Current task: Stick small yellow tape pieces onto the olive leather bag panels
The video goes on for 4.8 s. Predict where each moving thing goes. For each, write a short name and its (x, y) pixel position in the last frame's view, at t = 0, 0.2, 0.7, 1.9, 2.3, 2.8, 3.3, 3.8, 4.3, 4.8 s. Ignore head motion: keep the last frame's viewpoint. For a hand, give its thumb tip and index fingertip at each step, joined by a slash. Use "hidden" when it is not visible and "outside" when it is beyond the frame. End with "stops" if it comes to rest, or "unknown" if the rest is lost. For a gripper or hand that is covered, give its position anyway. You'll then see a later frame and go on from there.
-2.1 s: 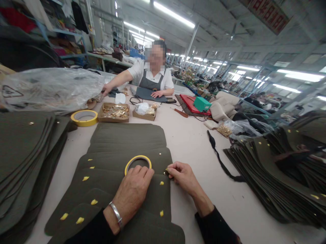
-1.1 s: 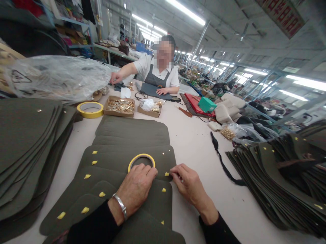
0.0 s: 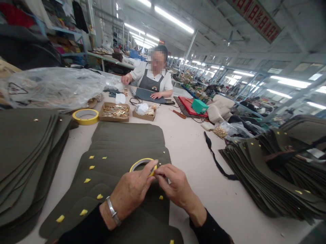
small yellow tape piece: hidden hidden hidden hidden hidden hidden (169, 172) (170, 185) (168, 186) (168, 191)
left hand: (152, 177)/(157, 162) (152, 177)/(158, 169) (151, 174)/(153, 178) (147, 177)/(149, 181) (148, 175)/(154, 175) (154, 179)/(159, 169) (156, 180)/(156, 185) (152, 174)/(153, 178) (153, 178)/(154, 181) (154, 182)/(156, 186)
right hand: (160, 176)/(154, 176) (161, 175)/(155, 178) (163, 163)/(164, 166) (161, 163)/(159, 166) (167, 170)/(163, 172) (162, 177)/(157, 180) (169, 172)/(170, 175) (170, 183)/(172, 187) (172, 186)/(168, 187) (170, 187)/(167, 190)

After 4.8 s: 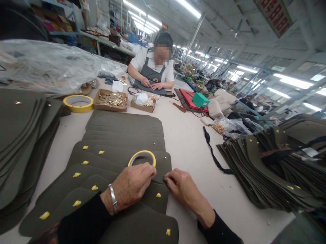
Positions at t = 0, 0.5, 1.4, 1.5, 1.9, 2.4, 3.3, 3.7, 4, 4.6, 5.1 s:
yellow tape roll: (142, 162) (147, 165) (148, 165) (145, 162) (141, 161) (141, 162) (132, 152) (129, 160) (130, 171) (138, 168) (143, 160)
olive leather bag panel: hidden (118, 164) (118, 164) (118, 164) (118, 164) (118, 164) (113, 165) (113, 166) (112, 169) (111, 175) hidden
left hand: (152, 174)/(154, 178) (153, 173)/(161, 159) (157, 176)/(159, 181) (156, 174)/(157, 178) (149, 175)/(152, 178) (149, 175)/(152, 177) (142, 157)/(144, 158) (141, 170)/(143, 169) (144, 185)/(144, 182) (149, 176)/(156, 165) (151, 171)/(158, 163)
right hand: (168, 179)/(164, 182) (170, 173)/(165, 173) (164, 167)/(164, 169) (168, 162)/(168, 166) (167, 165)/(166, 169) (172, 164)/(170, 165) (165, 168)/(167, 173) (165, 168)/(164, 169) (165, 167)/(163, 162) (163, 170)/(157, 169) (160, 169)/(155, 173)

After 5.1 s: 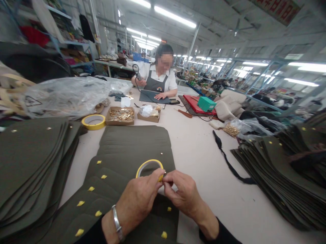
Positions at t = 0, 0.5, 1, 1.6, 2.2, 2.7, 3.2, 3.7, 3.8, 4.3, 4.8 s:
yellow tape roll: (150, 172) (148, 165) (146, 169) (145, 171) (144, 172) (147, 169) (148, 169) (147, 171) (147, 171) (147, 172) (140, 179)
small yellow tape piece: hidden (167, 167) (164, 174) (165, 181) (166, 189) stops
small yellow tape piece: hidden hidden hidden hidden hidden hidden (161, 162) (160, 161) (160, 160) (159, 173) (159, 173)
left hand: (159, 183)/(165, 175) (158, 175)/(160, 180) (153, 181)/(158, 184) (151, 181)/(156, 185) (153, 180)/(158, 184) (158, 178)/(163, 164) (157, 179)/(159, 187) (153, 184)/(159, 188) (154, 184)/(158, 188) (153, 185)/(159, 188) (146, 190)/(156, 190)
right hand: (168, 182)/(163, 186) (168, 167)/(168, 171) (167, 173)/(165, 177) (168, 175)/(164, 178) (171, 187)/(166, 189) (164, 177)/(158, 178) (167, 169)/(167, 172) (167, 165)/(165, 168) (168, 165)/(165, 169) (168, 166)/(165, 168) (166, 163)/(166, 158)

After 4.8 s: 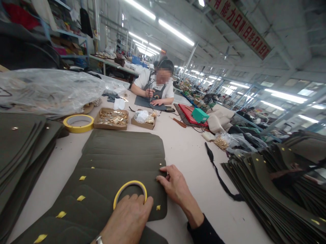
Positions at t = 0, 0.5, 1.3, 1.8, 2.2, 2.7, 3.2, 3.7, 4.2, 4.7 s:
yellow tape roll: (130, 197) (126, 199) (141, 186) (139, 183) (137, 182) (137, 183) (135, 179) (142, 180) (143, 181) (139, 181)
small yellow tape piece: hidden hidden hidden (157, 188) (165, 186) (163, 186) (162, 186) (154, 220) stops
olive leather bag panel: (111, 194) (103, 206) hidden hidden hidden hidden hidden hidden hidden hidden
left hand: (136, 213)/(147, 212) (140, 207)/(144, 214) (149, 198)/(158, 190) (150, 193)/(154, 200) (143, 197)/(149, 201) (144, 196)/(148, 200) (148, 189)/(148, 193) (152, 190)/(159, 174) (152, 194)/(159, 187) (150, 187)/(154, 193)
right hand: (160, 177)/(160, 171) (159, 185)/(157, 175) (159, 196)/(153, 199) (160, 188)/(158, 191) (166, 184)/(166, 188) (165, 185)/(164, 181) (164, 185)/(161, 187) (166, 184)/(161, 184) (161, 191)/(155, 195) (157, 186)/(155, 189)

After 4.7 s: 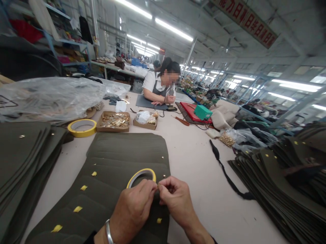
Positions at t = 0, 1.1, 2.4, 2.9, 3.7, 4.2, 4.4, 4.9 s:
small yellow tape piece: (158, 185) (162, 174) (163, 193) stops
left hand: (153, 189)/(157, 194) (150, 198)/(154, 200) (151, 189)/(158, 189) (155, 192)/(158, 173) (151, 192)/(154, 196) (145, 196)/(151, 199) stops
right hand: (160, 187)/(159, 190) (165, 175)/(163, 175) (168, 182)/(165, 182) (161, 188)/(156, 188) (164, 169)/(163, 173) (162, 169)/(159, 172) (164, 168)/(163, 162) (162, 168)/(161, 175)

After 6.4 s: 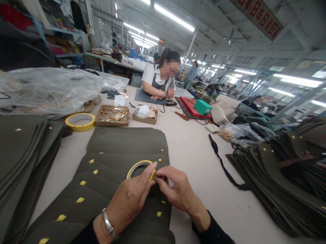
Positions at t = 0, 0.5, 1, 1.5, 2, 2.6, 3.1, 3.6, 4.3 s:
yellow tape roll: (141, 172) (140, 174) (138, 175) (136, 173) (136, 174) (144, 173) (142, 173) (142, 174) (141, 162)
small yellow tape piece: hidden hidden (164, 176) (161, 182) (160, 182) hidden hidden hidden hidden
small yellow tape piece: hidden hidden hidden hidden hidden hidden hidden (157, 178) (167, 161)
left hand: (152, 181)/(156, 164) (152, 182)/(155, 183) (149, 183)/(151, 187) (147, 184)/(150, 186) (148, 182)/(150, 186) (153, 183)/(161, 176) (153, 184)/(159, 169) (153, 183)/(156, 187) (153, 170)/(154, 173)
right hand: (161, 180)/(155, 178) (162, 180)/(157, 184) (164, 175)/(163, 178) (164, 181)/(161, 184) (164, 183)/(160, 185) (168, 176)/(162, 176) (161, 182)/(157, 185) (161, 176)/(160, 179) (169, 160)/(168, 162)

